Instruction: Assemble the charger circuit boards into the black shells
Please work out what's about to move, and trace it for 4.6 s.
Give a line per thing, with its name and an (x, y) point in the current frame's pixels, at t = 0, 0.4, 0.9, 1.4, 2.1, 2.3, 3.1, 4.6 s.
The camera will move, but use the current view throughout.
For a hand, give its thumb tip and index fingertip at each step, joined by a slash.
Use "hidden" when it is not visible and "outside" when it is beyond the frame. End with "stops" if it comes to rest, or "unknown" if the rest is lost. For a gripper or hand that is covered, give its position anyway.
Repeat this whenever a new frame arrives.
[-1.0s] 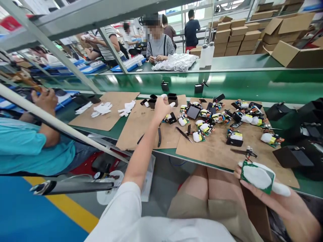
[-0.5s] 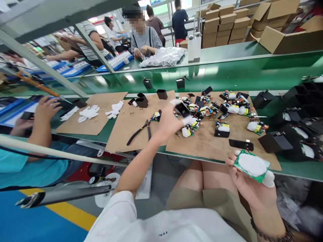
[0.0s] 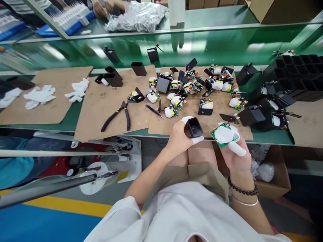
green circuit board with white pad and plug cap: (225, 135) (216, 150) (215, 154) (214, 153) (214, 152) (212, 152) (210, 151) (208, 132)
black charger shell: (193, 128) (199, 142) (197, 150) (196, 147) (195, 148) (194, 148) (195, 148) (198, 133)
left hand: (202, 137)/(194, 119) (206, 153)/(207, 129) (197, 153)/(209, 133) (199, 151)/(209, 131) (195, 150)/(208, 133) (195, 151)/(209, 134) (194, 151)/(209, 134) (205, 141)/(204, 123)
right hand: (228, 139)/(223, 126) (208, 163)/(215, 137) (211, 169)/(216, 143) (206, 165)/(216, 143) (207, 165)/(214, 140) (212, 170)/(213, 140) (205, 165)/(212, 138) (209, 130)/(215, 117)

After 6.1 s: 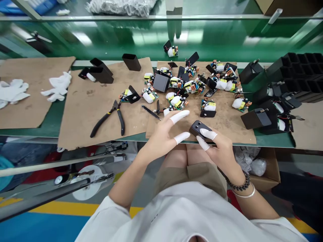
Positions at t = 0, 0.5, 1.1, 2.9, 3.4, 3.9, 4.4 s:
black charger shell: (201, 130) (203, 130) (206, 135) hidden hidden hidden hidden
black charger shell: (102, 75) (102, 75) (102, 75) (94, 76) (156, 139) (195, 118) (199, 125)
black charger shell: (99, 65) (99, 65) (99, 65) (88, 63) (154, 125) (198, 109) (196, 107)
green circuit board with white pad and plug cap: (172, 52) (172, 52) (172, 52) (119, 52) (170, 38) (225, 123) (222, 122)
left hand: (188, 133)/(191, 113) (193, 134)/(201, 115) (209, 152)/(201, 122) (102, 81)/(89, 62) (162, 144)/(156, 118) (195, 124)/(199, 102) (198, 135)/(197, 115)
right hand: (200, 137)/(197, 132) (200, 136)/(200, 127) (216, 135)/(198, 133) (108, 48)/(110, 47) (169, 40)/(163, 32) (225, 129)/(229, 118) (226, 127)/(227, 122)

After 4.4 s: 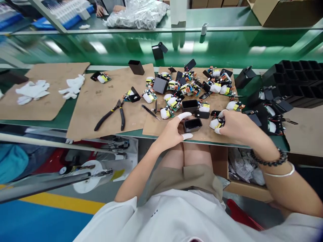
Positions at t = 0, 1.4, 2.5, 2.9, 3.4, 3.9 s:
black charger shell: (192, 125) (204, 130) (209, 141) (209, 140) (213, 143) (215, 143)
green circuit board with white pad and plug cap: (217, 124) (216, 133) (228, 154) (227, 151) (234, 157) (240, 165)
left hand: (191, 134)/(191, 115) (205, 140)/(211, 121) (204, 149)/(220, 131) (203, 147)/(221, 130) (212, 152)/(230, 136) (212, 151)/(223, 134)
right hand: (219, 128)/(220, 124) (206, 142)/(221, 128) (216, 160)/(240, 145) (217, 159)/(237, 137) (223, 164)/(258, 147) (229, 172)/(247, 158)

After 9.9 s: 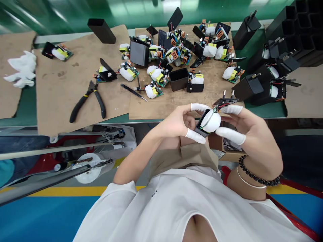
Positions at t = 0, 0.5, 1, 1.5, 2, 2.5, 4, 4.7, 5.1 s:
black charger shell: (204, 124) (203, 133) (201, 106) (197, 103) (199, 103) (188, 107) (194, 115) stops
green circuit board with white pad and plug cap: (211, 122) (205, 131) (207, 103) (202, 99) (196, 102) (189, 105) (196, 113) (196, 114) (198, 115)
left hand: (207, 145)/(210, 113) (202, 154)/(210, 122) (203, 116)/(202, 94) (189, 118)/(186, 99) (179, 118)/(172, 101) (195, 118)/(188, 93) (195, 125)/(196, 106) (196, 125)/(197, 107) (196, 125)/(196, 104)
right hand: (213, 131)/(217, 111) (220, 122)/(222, 113) (211, 104)/(212, 98) (197, 112)/(202, 98) (193, 113)/(195, 99) (192, 122)/(198, 87) (188, 92)/(190, 93) (193, 118)/(202, 104) (212, 109)/(216, 96)

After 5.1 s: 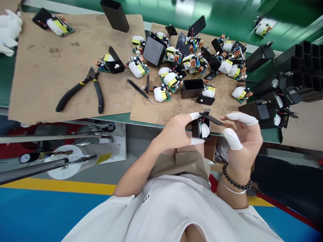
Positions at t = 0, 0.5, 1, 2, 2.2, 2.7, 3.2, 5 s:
black charger shell: (201, 128) (201, 127) (201, 126) (204, 133) (205, 131) (227, 128) (212, 124) (176, 130)
green circuit board with white pad and plug cap: (204, 128) (205, 124) hidden hidden hidden hidden hidden (193, 130)
left hand: (201, 138)/(203, 116) (199, 135)/(202, 112) (201, 134)/(203, 113) (196, 133)/(206, 117) (197, 133)/(204, 116) (183, 125)/(178, 99) (206, 133)/(213, 114) (165, 123)/(180, 120)
right hand: (225, 129)/(230, 117) (208, 128)/(207, 118) (195, 134)/(201, 120) (195, 134)/(202, 123) (196, 133)/(201, 124) (208, 127)/(217, 118) (209, 133)/(215, 116) (200, 97)/(188, 120)

